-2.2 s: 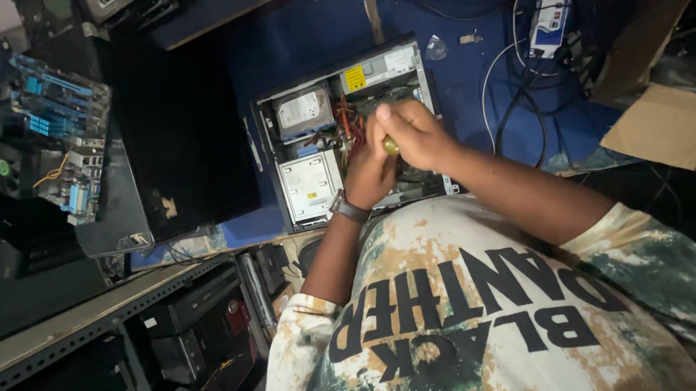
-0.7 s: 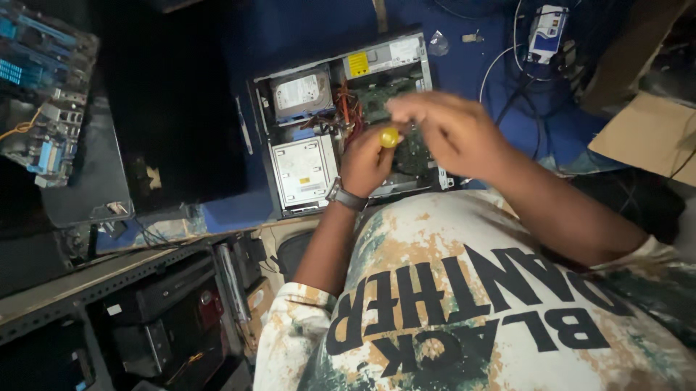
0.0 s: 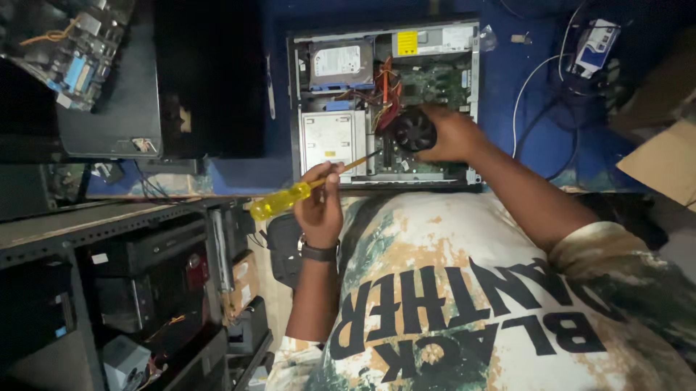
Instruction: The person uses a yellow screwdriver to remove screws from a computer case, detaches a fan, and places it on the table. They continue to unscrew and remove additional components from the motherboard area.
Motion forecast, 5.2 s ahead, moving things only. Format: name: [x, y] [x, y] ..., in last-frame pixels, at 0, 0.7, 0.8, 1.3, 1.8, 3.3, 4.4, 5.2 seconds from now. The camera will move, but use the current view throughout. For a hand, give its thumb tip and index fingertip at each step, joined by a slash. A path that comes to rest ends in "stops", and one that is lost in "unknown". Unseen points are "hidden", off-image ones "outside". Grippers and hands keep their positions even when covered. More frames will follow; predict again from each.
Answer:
yellow-handled screwdriver: [299, 192] [290, 172] [289, 170] [340, 169] [349, 168] [350, 156] [315, 184] [321, 170]
black CPU cooler fan: [413, 130] [429, 147] [448, 125] [548, 82] [584, 85] [602, 53] stops
left hand: [334, 177]/[328, 166] [328, 166]/[321, 150] [329, 165]/[322, 149] [373, 159]/[376, 151] [381, 164]/[383, 156] [381, 154]/[383, 145] [349, 175]/[350, 166] [357, 164]/[357, 154]
right hand: [420, 158]/[420, 107] [429, 167]/[446, 120] [437, 152]/[474, 101] [530, 90]/[568, 77] [554, 88]/[581, 78] [530, 132]/[546, 115] [452, 164]/[450, 159] [438, 159]/[434, 150]

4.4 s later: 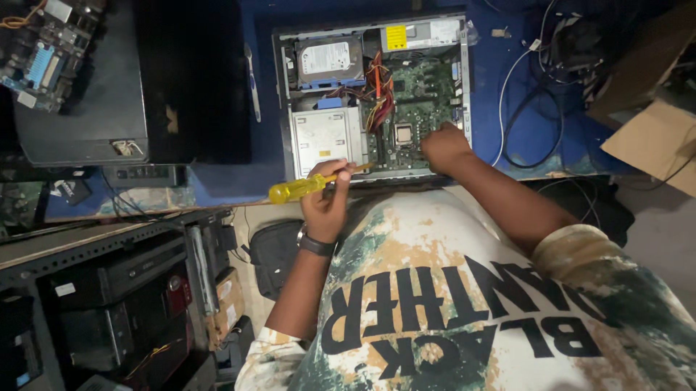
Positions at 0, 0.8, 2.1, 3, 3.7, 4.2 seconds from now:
yellow-handled screwdriver: [310, 186] [316, 171] [281, 177] [280, 187] [279, 188] [284, 181]
left hand: [345, 174]/[345, 165] [353, 163]/[352, 152] [314, 170]/[311, 157] [314, 177]/[310, 165] [313, 176]/[310, 166] [321, 172]/[317, 159]
right hand: [439, 160]/[437, 156] [427, 156]/[422, 147] [362, 84]/[367, 91] [349, 98]/[343, 93] [341, 107]/[322, 91] [386, 95]/[385, 85]

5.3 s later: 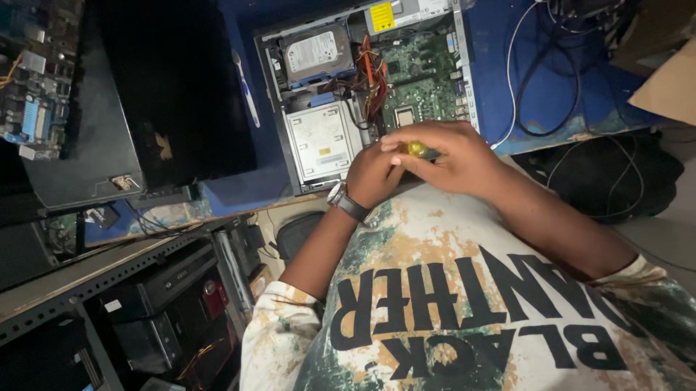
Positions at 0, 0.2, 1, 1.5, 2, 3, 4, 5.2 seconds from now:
yellow-handled screwdriver: [415, 149] [415, 149] [412, 152] [410, 154] [411, 154] [396, 92] hidden [442, 140]
left hand: [404, 160]/[405, 151] [405, 162]/[408, 148] [404, 162]/[409, 148] [404, 162]/[404, 148] [414, 161]/[419, 140] [397, 104]/[376, 94] [418, 132]/[408, 118] [439, 155]/[428, 136]
right hand: [396, 162]/[388, 140] [397, 161]/[386, 138] [395, 166]/[384, 146] [396, 156]/[398, 159] [412, 145]/[426, 164] [395, 117]/[392, 93] [385, 116]/[422, 122] [444, 151]/[446, 131]

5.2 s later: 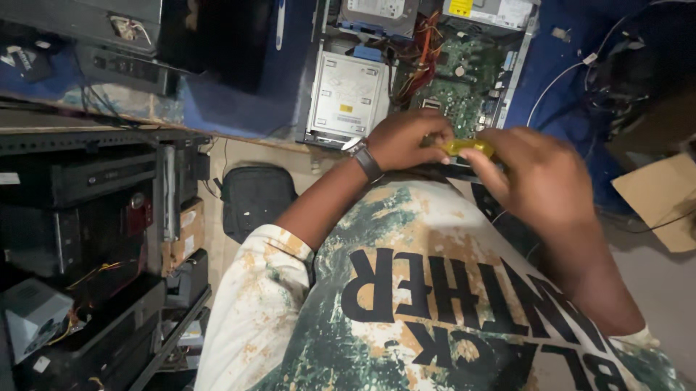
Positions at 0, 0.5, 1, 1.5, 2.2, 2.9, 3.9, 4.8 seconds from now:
yellow-handled screwdriver: [462, 148] [459, 142] [465, 159] [452, 154] [455, 132] [397, 155] [334, 176] [463, 121]
left hand: [446, 161]/[443, 139] [446, 154]/[445, 139] [448, 162]/[448, 146] [440, 159]/[450, 142] [439, 150]/[434, 137] [426, 163]/[428, 147] [367, 174]/[358, 165] [446, 140]/[448, 126]
right hand: [468, 159]/[479, 141] [463, 157]/[483, 139] [457, 170]/[469, 138] [460, 177]/[463, 150] [492, 155]/[499, 121] [445, 137]/[429, 140] unknown

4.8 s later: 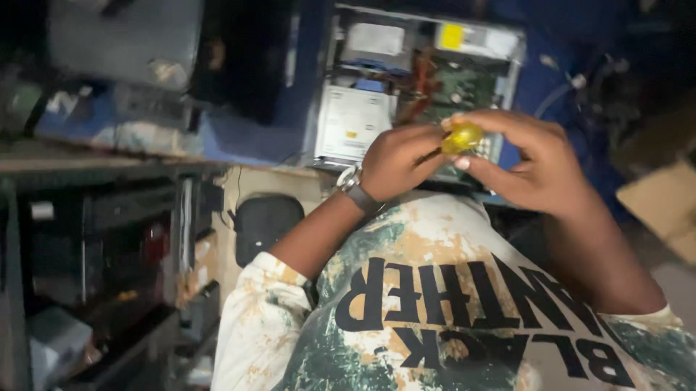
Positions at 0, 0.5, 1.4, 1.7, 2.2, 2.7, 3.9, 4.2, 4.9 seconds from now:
yellow-handled screwdriver: [460, 139] [544, 195] [507, 190] [508, 194] [508, 195] [515, 196] [489, 189] [491, 187] [495, 181]
left hand: [447, 158]/[447, 145] [511, 200]/[511, 189] [482, 191]/[488, 188] [479, 190]/[486, 189] [477, 190]/[486, 190] [483, 193]/[482, 187] [471, 203]/[467, 194] [478, 201]/[481, 186] [459, 193]/[465, 180]
right hand: [462, 161]/[459, 120] [539, 202]/[561, 174] [506, 196]/[518, 168] [505, 198]/[518, 171] [508, 201]/[521, 174] [534, 195]/[514, 183] [510, 172]/[496, 196] [489, 188]/[488, 200] [486, 175]/[483, 187]

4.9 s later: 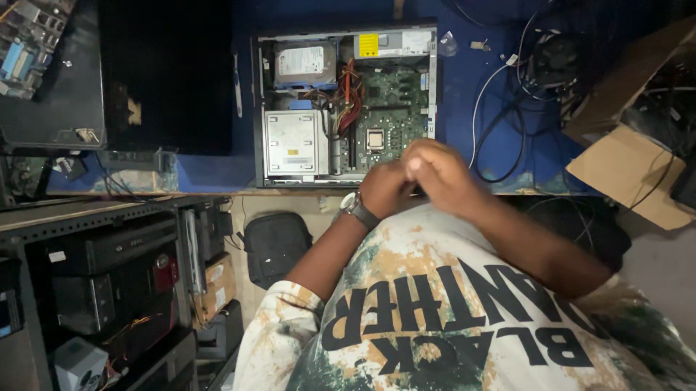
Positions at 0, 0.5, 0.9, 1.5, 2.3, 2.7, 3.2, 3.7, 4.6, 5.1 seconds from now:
yellow-handled screwdriver: [437, 173] [438, 168] [431, 176] [415, 176] [367, 178] [332, 172] [340, 182] [396, 178] [421, 177] [430, 185]
left hand: [417, 189]/[420, 176] [422, 190]/[418, 174] [422, 189]/[420, 179] [419, 180]/[419, 174] [394, 179]/[391, 171] [364, 172]/[361, 166] [373, 180]/[376, 174] [407, 185]/[413, 174] [414, 184]/[419, 170] [419, 189]/[427, 173]
right hand: [412, 171]/[418, 182] [415, 177]/[426, 175] [440, 160]/[423, 180] [485, 148]/[473, 156] [451, 155]/[443, 161] [455, 161]/[448, 168] [451, 168]/[444, 172] [413, 187]/[403, 141] [429, 182]/[419, 155] [435, 191]/[426, 165]

